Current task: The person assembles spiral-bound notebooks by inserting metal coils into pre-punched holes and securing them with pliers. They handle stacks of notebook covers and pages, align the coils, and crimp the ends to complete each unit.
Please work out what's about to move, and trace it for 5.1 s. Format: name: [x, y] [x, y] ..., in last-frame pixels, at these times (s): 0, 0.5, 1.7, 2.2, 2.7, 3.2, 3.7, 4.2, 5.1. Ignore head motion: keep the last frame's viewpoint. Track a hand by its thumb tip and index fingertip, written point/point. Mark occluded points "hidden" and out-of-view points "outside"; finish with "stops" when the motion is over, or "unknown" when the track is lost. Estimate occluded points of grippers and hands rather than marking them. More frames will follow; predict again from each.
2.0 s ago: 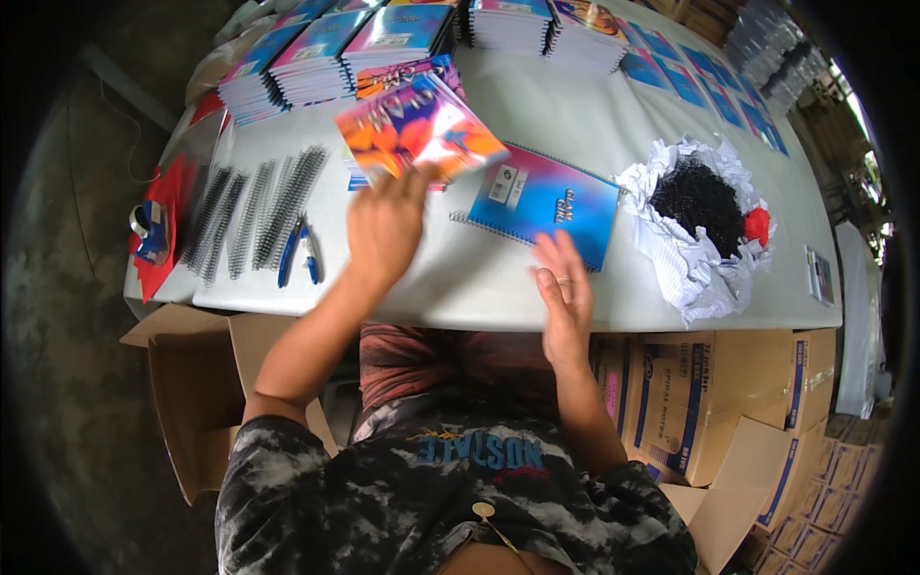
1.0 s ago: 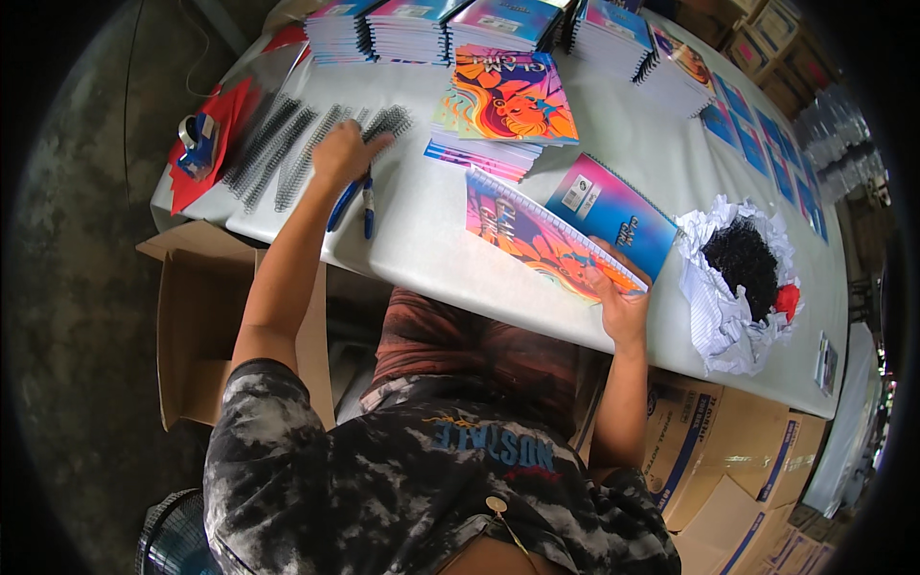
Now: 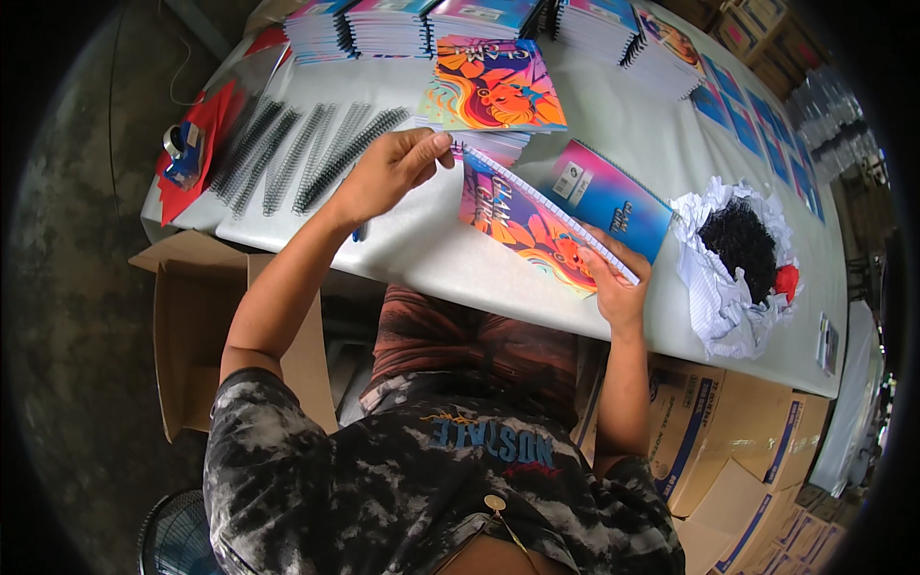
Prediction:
colorful Glam Girl notebook: [539, 226] [543, 230] [511, 273] [504, 279] [508, 264] [514, 236] [644, 243] [612, 283] [619, 205]
colorful Glam Girl notebook: [493, 85] [493, 85] [493, 85] [493, 85] [493, 85] [493, 85] [493, 85] [493, 85] [531, 196]
black wire coil: [410, 148] [418, 156] [403, 192] [434, 236] [416, 198] [470, 205] [611, 254] [630, 251] [625, 175]
left hand: [448, 139]/[444, 171] [458, 158]/[452, 144] [473, 313]/[465, 220] [476, 296]/[482, 223] [491, 346]/[520, 278] [503, 347]/[520, 255] [553, 351]/[566, 248] [573, 207]/[585, 200] [494, 244]/[512, 211]
right hand: [582, 253]/[583, 227] [581, 255]/[581, 230] [526, 290]/[530, 262] [515, 285]/[517, 253] [514, 278]/[517, 240] [507, 279]/[518, 241] [534, 332]/[587, 245] [598, 230]/[607, 221] [585, 229]/[585, 207]

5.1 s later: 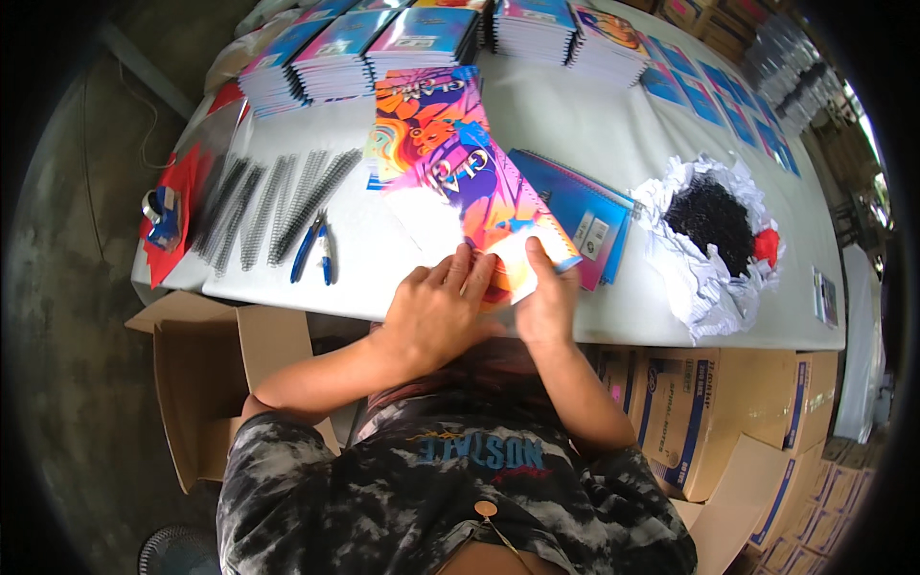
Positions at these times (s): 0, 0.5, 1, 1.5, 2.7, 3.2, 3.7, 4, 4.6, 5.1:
colorful Glam Girl notebook: [482, 216] [513, 251] [515, 247] [494, 253] [469, 303] [475, 290] [470, 293] [470, 290] [435, 247] [496, 327]
black wire coil: hidden [299, 180] [386, 193] [371, 195] [367, 243] [407, 231] [394, 228] [410, 231] [443, 242] [512, 255]
left hand: [454, 268]/[467, 233] [313, 163]/[306, 166] [412, 189]/[411, 213] [403, 195]/[400, 186] [447, 362]/[431, 294] [457, 354]/[435, 266] [467, 365]/[462, 271] [466, 371]/[482, 281] [499, 382]/[506, 297] [488, 256]/[495, 243]
right hand: [539, 237]/[539, 216] [564, 271]/[564, 242] [563, 268]/[563, 244] [544, 275]/[541, 252] [501, 321]/[499, 297] [498, 307]/[495, 280] [486, 306]/[480, 278] [479, 299]/[474, 268] [476, 301]/[478, 263] [516, 270]/[518, 264]

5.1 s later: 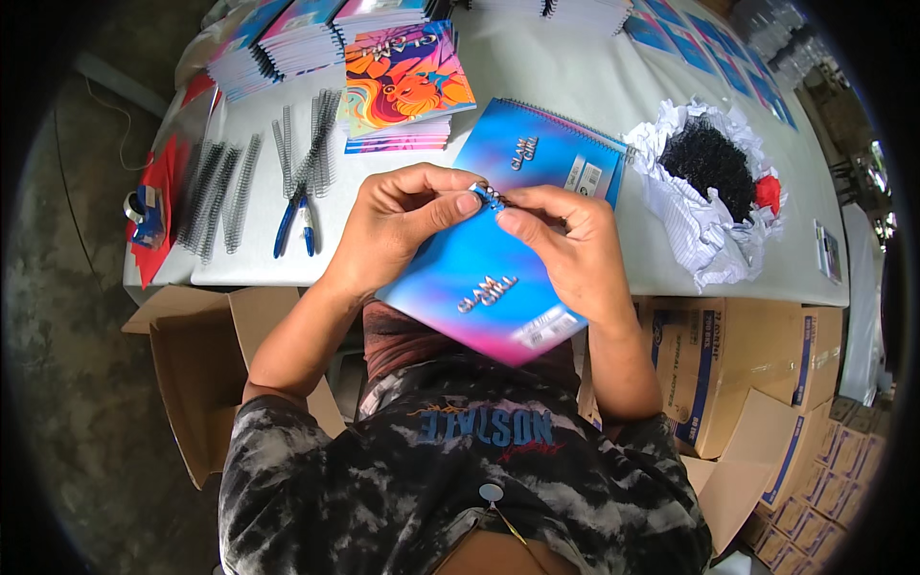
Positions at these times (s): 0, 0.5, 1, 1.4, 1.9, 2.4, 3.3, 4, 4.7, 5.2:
blue and pink spiral notebook: [615, 184] [615, 184] [615, 184] [552, 211] [555, 181] [549, 167] hidden hidden hidden hidden
colorful Glam Girl notebook: [543, 155] [543, 155] [543, 155] [553, 205] [556, 176] [551, 162] hidden hidden hidden hidden
colorful Glam Girl notebook: [486, 280] [545, 143] [537, 178] [552, 162] [555, 140] [556, 130] stops
colorful Glam Girl notebook: [405, 78] [405, 78] [405, 78] [405, 78] [405, 78] [402, 90] [483, 207] [484, 189] [483, 210] [459, 238]
black wire coil: [496, 201] [589, 222] [524, 229] [545, 204] [551, 177] [544, 163] stops
black wire coil: hidden hidden hidden hidden hidden hidden [291, 134] [341, 159] [367, 160] [351, 194]
left hand: [469, 204]/[477, 191] [461, 122]/[387, 48] [482, 211]/[468, 144] [499, 203]/[485, 154] [510, 180]/[482, 129] [409, 150]/[422, 117] [304, 123]/[287, 129] [366, 145]/[370, 167] [414, 196]/[368, 109] [430, 285]/[388, 197]
right hand: [501, 217]/[504, 212] [632, 180]/[654, 158] [563, 240]/[615, 206] [576, 233]/[618, 202] [578, 208]/[618, 172] [575, 204]/[609, 169] [530, 217]/[525, 186] [535, 196]/[530, 171] [526, 220]/[512, 195] [499, 254]/[490, 229]

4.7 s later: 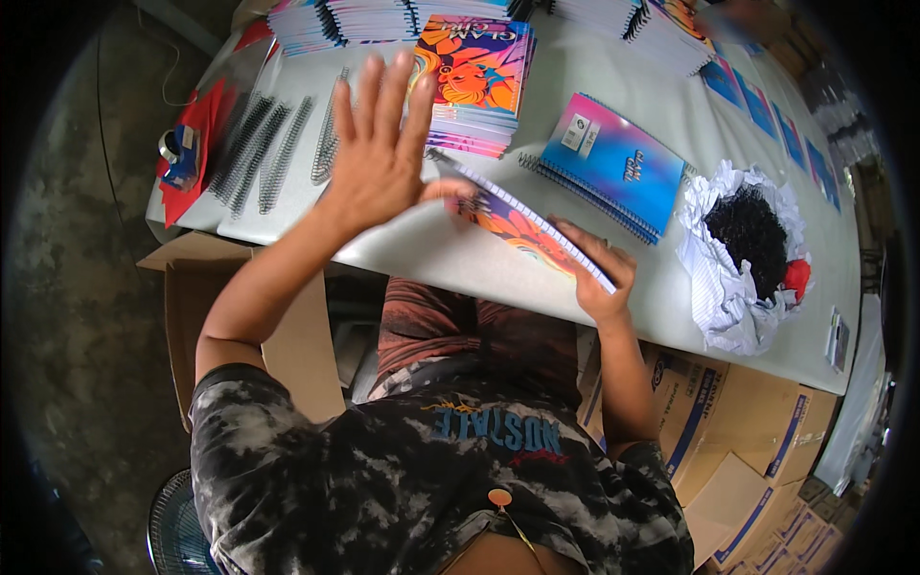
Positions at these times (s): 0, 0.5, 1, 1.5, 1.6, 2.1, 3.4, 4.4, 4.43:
colorful Glam Girl notebook: [529, 227] [502, 252] [516, 259] [509, 258] [506, 248] [498, 227] [568, 256] [622, 166] [622, 166]
colorful Glam Girl notebook: [471, 66] [471, 66] [471, 66] [471, 66] [471, 66] [471, 66] [471, 66] [539, 193] [542, 198]
black wire coil: [428, 155] [404, 181] [428, 193] [421, 175] [438, 188] [452, 179] [605, 216] [650, 140] [650, 140]
left hand: [467, 200]/[440, 103] [462, 286]/[440, 193] [465, 294]/[442, 204] [488, 324]/[488, 238] [485, 318]/[499, 250] [503, 337]/[525, 253] [558, 189]/[566, 177] [413, 109]/[408, 92] [392, 85]/[385, 73]
right hand: [568, 247]/[561, 222] [536, 277]/[535, 253] [529, 278]/[528, 253] [524, 273]/[518, 249] [521, 267]/[520, 243] [516, 259]/[519, 228] [587, 220]/[604, 211] [597, 226]/[599, 204] [603, 232]/[605, 209]

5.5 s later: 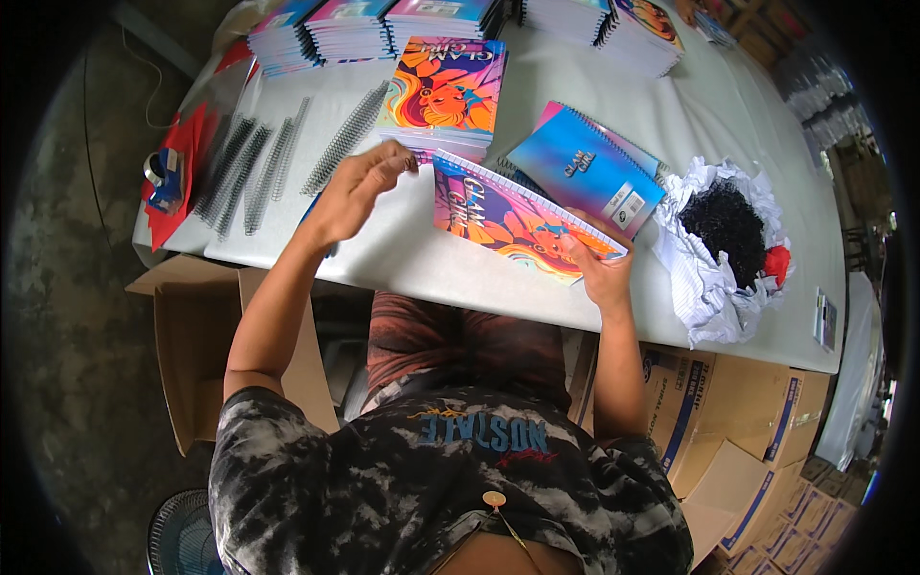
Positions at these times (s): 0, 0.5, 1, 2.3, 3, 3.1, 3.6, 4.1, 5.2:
colorful Glam Girl notebook: [520, 218] [515, 221] [515, 223] [495, 262] [482, 280] [484, 276] [479, 274] [463, 265] [506, 321]
black wire coil: [395, 161] [387, 170] [391, 183] [392, 190] [376, 201] [394, 206] [406, 208] [438, 246] [532, 260]
left hand: [393, 158]/[404, 164] [413, 169]/[409, 171] [426, 188]/[432, 180] [425, 244]/[375, 163] [451, 311]/[424, 214] [448, 326]/[433, 240] [468, 316]/[454, 239] [447, 308]/[456, 235] [487, 246]/[492, 228]
right hand: [565, 239]/[566, 214] [569, 251]/[564, 223] [561, 252]/[560, 223] [532, 281]/[524, 256] [502, 291]/[501, 266] [504, 290]/[503, 265] [495, 283]/[492, 252] [483, 273]/[476, 244] [517, 257]/[511, 242]

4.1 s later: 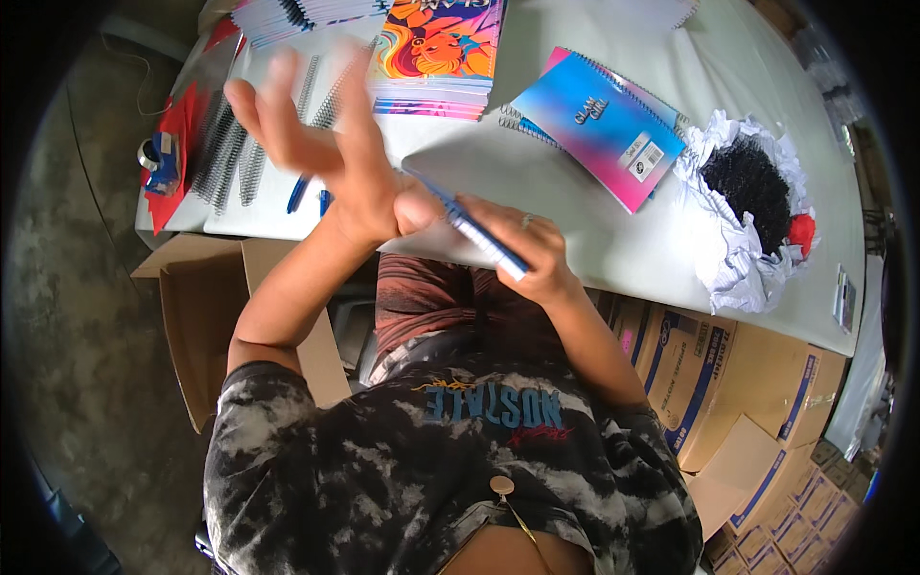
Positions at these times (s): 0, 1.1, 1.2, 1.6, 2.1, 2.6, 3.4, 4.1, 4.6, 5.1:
colorful Glam Girl notebook: [599, 126] [599, 126] [599, 126] [599, 126] [599, 126] [638, 87] hidden hidden hidden hidden
colorful Glam Girl notebook: [463, 218] [507, 279] [509, 273] [497, 250] [604, 154] [609, 124] [612, 115] [605, 111] stops
colorful Glam Girl notebook: [438, 36] [438, 36] [438, 36] [438, 36] [438, 36] [438, 36] [438, 36] [520, 152] [524, 179] [524, 171]
black wire coil: [431, 198] [519, 203] [526, 191] [543, 225] [585, 195] [617, 171] [609, 157] [588, 143] stops
left hand: [452, 266]/[460, 189] [485, 197]/[492, 177] [493, 188]/[503, 174] [495, 195]/[504, 175] [539, 113]/[519, 104] [546, 114]/[513, 87] [548, 156]/[543, 69] [451, 163]/[431, 93] [351, 84]/[338, 85] [350, 106]/[380, 96]
right hand: [487, 228]/[477, 196] [520, 208]/[514, 192] [527, 194]/[525, 192] [510, 205]/[534, 191] [616, 226]/[641, 220] [634, 186]/[665, 176] [619, 187]/[663, 165] [579, 193]/[584, 169] [568, 193]/[571, 169] [569, 192]/[568, 161]

